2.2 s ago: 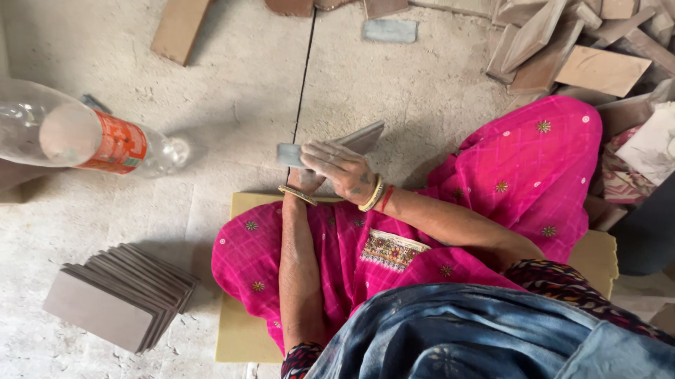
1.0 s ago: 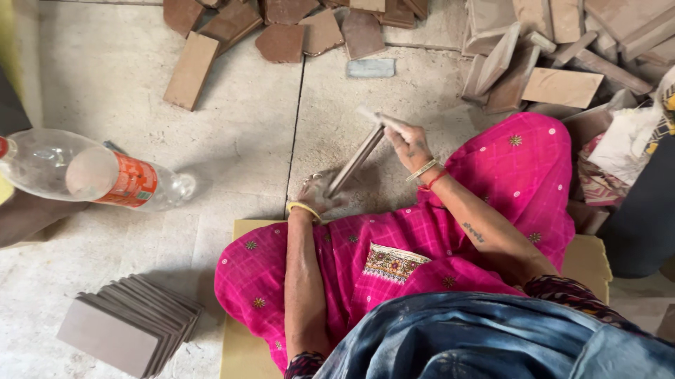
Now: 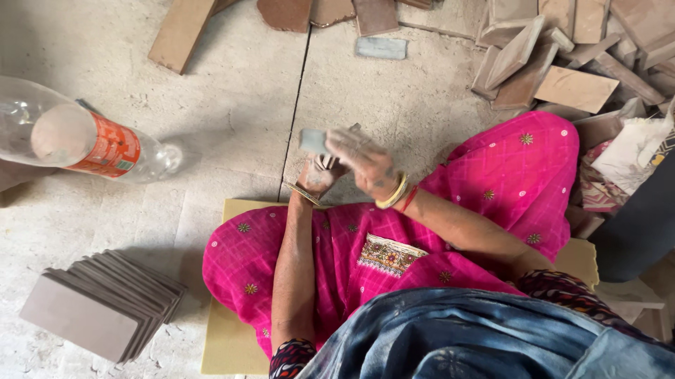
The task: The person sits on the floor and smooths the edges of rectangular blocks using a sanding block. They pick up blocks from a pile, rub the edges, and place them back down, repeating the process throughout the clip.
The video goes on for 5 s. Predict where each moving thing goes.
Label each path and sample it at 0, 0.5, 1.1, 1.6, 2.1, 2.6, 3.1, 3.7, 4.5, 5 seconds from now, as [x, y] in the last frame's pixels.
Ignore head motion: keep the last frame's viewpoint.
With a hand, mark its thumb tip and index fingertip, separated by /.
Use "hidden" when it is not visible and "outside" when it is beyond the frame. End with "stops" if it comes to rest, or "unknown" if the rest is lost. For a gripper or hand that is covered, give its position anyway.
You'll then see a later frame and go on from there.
pair of brown rectangular tiles: [333, 157] [347, 152] [337, 174] [336, 173] [338, 166] [350, 150] [352, 164] [337, 159] [341, 150] [336, 152]
grey folded sandpaper pad: [317, 142] [372, 116] [326, 155] [314, 156] [309, 156] [391, 121] [333, 144] [329, 133] stops
left hand: [354, 168]/[350, 157] [355, 173]/[353, 149] [351, 172]/[351, 160] [349, 163]/[348, 160] [349, 167]/[349, 157] [355, 171]/[358, 139] [360, 171]/[365, 153] [354, 166]/[355, 152] [346, 169]/[342, 152] [335, 170]/[341, 154]
right hand: [346, 151]/[333, 141] [397, 133]/[386, 121] [349, 170]/[339, 158] [336, 167]/[327, 158] [331, 163]/[321, 156] [413, 138]/[407, 124] [369, 155]/[349, 145] [354, 148]/[341, 138] [354, 157]/[342, 138] [346, 146]/[336, 134]

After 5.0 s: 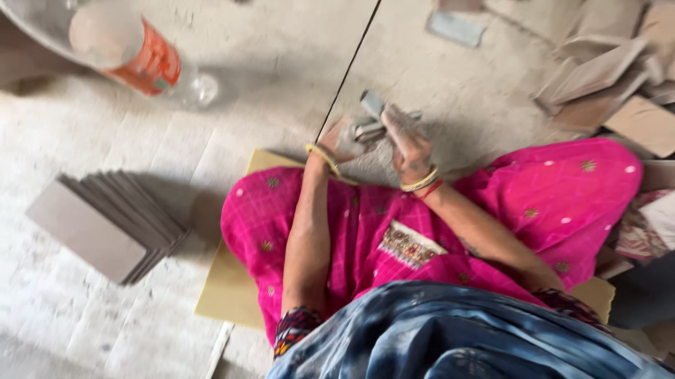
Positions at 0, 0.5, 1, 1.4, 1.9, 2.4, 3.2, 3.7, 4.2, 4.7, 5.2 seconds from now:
pair of brown rectangular tiles: [373, 130] [372, 132] [369, 127] [362, 139] [360, 134] [375, 127] [378, 126] [377, 131] [377, 132] [379, 127] [382, 127]
grey folded sandpaper pad: [376, 107] [402, 100] [396, 101] [365, 119] [418, 133] [427, 131] [428, 129] [421, 130] [410, 126] [424, 124] [419, 120]
left hand: [368, 148]/[378, 133] [364, 152]/[368, 126] [365, 146]/[366, 119] [358, 146]/[359, 134] [344, 147]/[329, 121] [357, 128]/[338, 102] [366, 131]/[358, 104] [366, 137]/[364, 127] [368, 140]/[376, 118] [369, 134]/[366, 101] [374, 133]/[366, 120]
right hand: [389, 126]/[383, 111] [415, 121]/[409, 104] [417, 127]/[403, 105] [388, 132]/[375, 121] [423, 133]/[423, 122] [438, 135]/[439, 126] [440, 135]/[444, 124] [432, 135]/[435, 126] [410, 127]/[420, 126] [423, 126]/[433, 119] [414, 120]/[425, 118]

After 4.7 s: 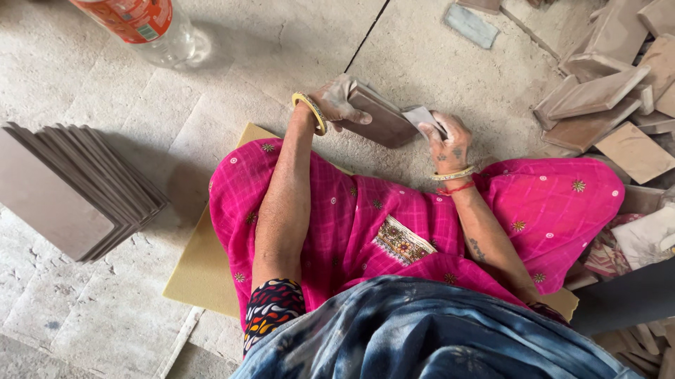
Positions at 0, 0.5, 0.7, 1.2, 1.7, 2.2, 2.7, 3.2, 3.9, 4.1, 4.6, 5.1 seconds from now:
pair of brown rectangular tiles: [378, 117] [381, 118] [376, 119] [378, 115] [381, 116] [373, 114] [379, 116] [381, 116] [382, 119] [375, 125] [349, 122] [354, 122]
grey folded sandpaper pad: [423, 120] [419, 116] [383, 95] [423, 116] [420, 106] [407, 124] [406, 130] [405, 123] [421, 122] [407, 126] [382, 120] [385, 122]
left hand: [367, 123]/[367, 88] [372, 123]/[365, 108] [372, 127]/[368, 111] [370, 122]/[363, 106] [380, 122]/[381, 83] [384, 114]/[382, 63] [379, 112]/[383, 101] [386, 109]/[391, 99] [366, 122]/[369, 103] [361, 124]/[355, 109] [341, 130]/[348, 115] [349, 132]/[362, 114]
right hand: [422, 123]/[432, 117] [414, 115]/[425, 115] [389, 97]/[397, 100] [419, 111]/[425, 109] [428, 110]/[441, 103] [408, 136]/[415, 123] [401, 139]/[401, 135] [401, 131]/[408, 120] [422, 127]/[430, 121] [411, 129]/[418, 127] [382, 123]/[391, 122] [388, 125]/[390, 125]

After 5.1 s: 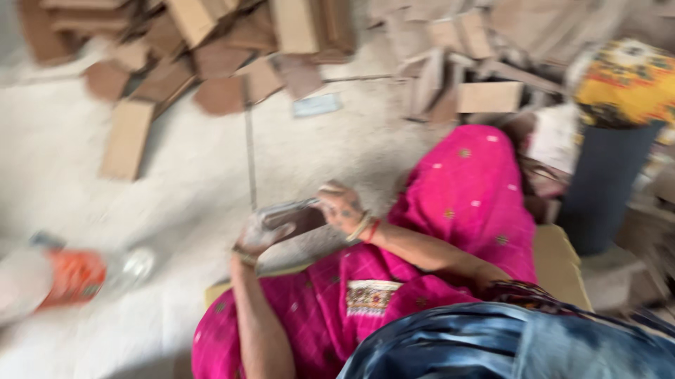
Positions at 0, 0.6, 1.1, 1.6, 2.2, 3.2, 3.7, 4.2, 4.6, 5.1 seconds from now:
grey folded sandpaper pad: [313, 202] [319, 197] [325, 194] [284, 207] [288, 205] [333, 184] [324, 186] [320, 185] [318, 186] [324, 182]
left hand: [295, 229]/[295, 209] [302, 223]/[301, 206] [305, 221]/[304, 200] [309, 223]/[306, 214] [305, 225]/[304, 207] [290, 224]/[282, 215] [283, 229]/[277, 205] [283, 230]/[277, 209] [277, 237]/[265, 224] [289, 230]/[276, 220]
right hand: [317, 203]/[318, 202] [326, 203]/[319, 199] [319, 195]/[318, 190] [284, 207]/[283, 200] [292, 203]/[298, 204] [338, 186]/[329, 179] [332, 183]/[323, 180] [329, 185]/[322, 179] [317, 185]/[316, 178] [333, 182]/[324, 178]

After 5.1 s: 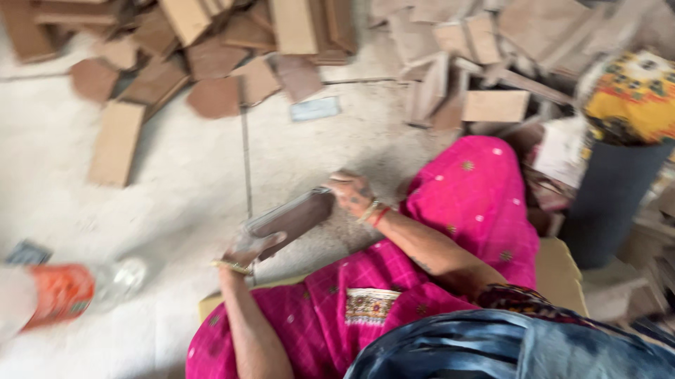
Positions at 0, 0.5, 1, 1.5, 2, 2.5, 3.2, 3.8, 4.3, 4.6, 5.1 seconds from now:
pair of brown rectangular tiles: [290, 221] [296, 216] [295, 217] [303, 213] [305, 211] [307, 209] [305, 208] [309, 203] [297, 210] stops
grey folded sandpaper pad: [323, 188] [329, 184] [331, 185] [341, 186] [341, 185] [346, 176] [323, 184] [330, 180] [268, 210] [280, 208] [267, 213]
left hand: [285, 237]/[273, 225] [291, 235]/[281, 222] [290, 235]/[285, 221] [292, 233]/[281, 231] [296, 231]/[292, 218] [299, 230]/[295, 209] [302, 226]/[296, 204] [302, 222]/[285, 222] [297, 218]/[292, 208] [303, 218]/[300, 202] [305, 215]/[297, 202]
right hand: [331, 188]/[323, 184] [335, 183]/[327, 176] [336, 185]/[327, 179] [347, 185]/[336, 181] [337, 187]/[331, 182] [338, 180]/[340, 175] [319, 187]/[318, 185] [325, 181]/[324, 180] [265, 217]/[265, 206] [280, 213]/[287, 202] [267, 216]/[276, 207]

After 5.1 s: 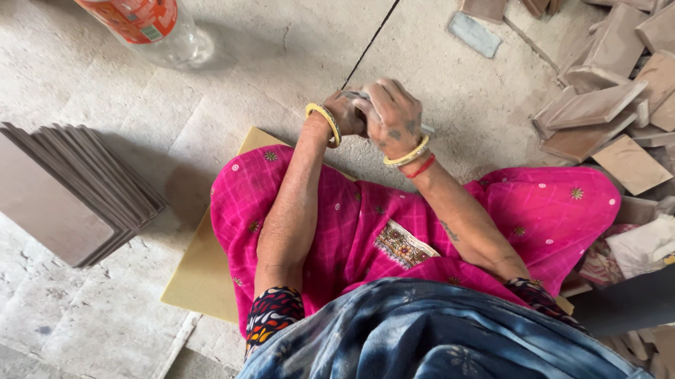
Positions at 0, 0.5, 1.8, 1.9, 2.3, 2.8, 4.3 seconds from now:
pair of brown rectangular tiles: [364, 118] [380, 118] [354, 121] [365, 129] [368, 127] [361, 122] [386, 110]
grey folded sandpaper pad: [360, 97] [391, 107] [369, 112] [329, 113] [408, 127] [378, 115] [441, 123]
left hand: [367, 127]/[370, 110] [366, 127]/[378, 106] [348, 136]/[361, 117] [336, 134]/[341, 127] [347, 137]/[358, 114] [353, 137]/[371, 117] [386, 113]/[384, 82]
right hand: [359, 100]/[370, 98] [392, 109]/[405, 112] [372, 113]/[374, 119] [338, 112]/[343, 118] [415, 122]/[413, 126] [376, 107]/[382, 112] [434, 123]/[440, 122]

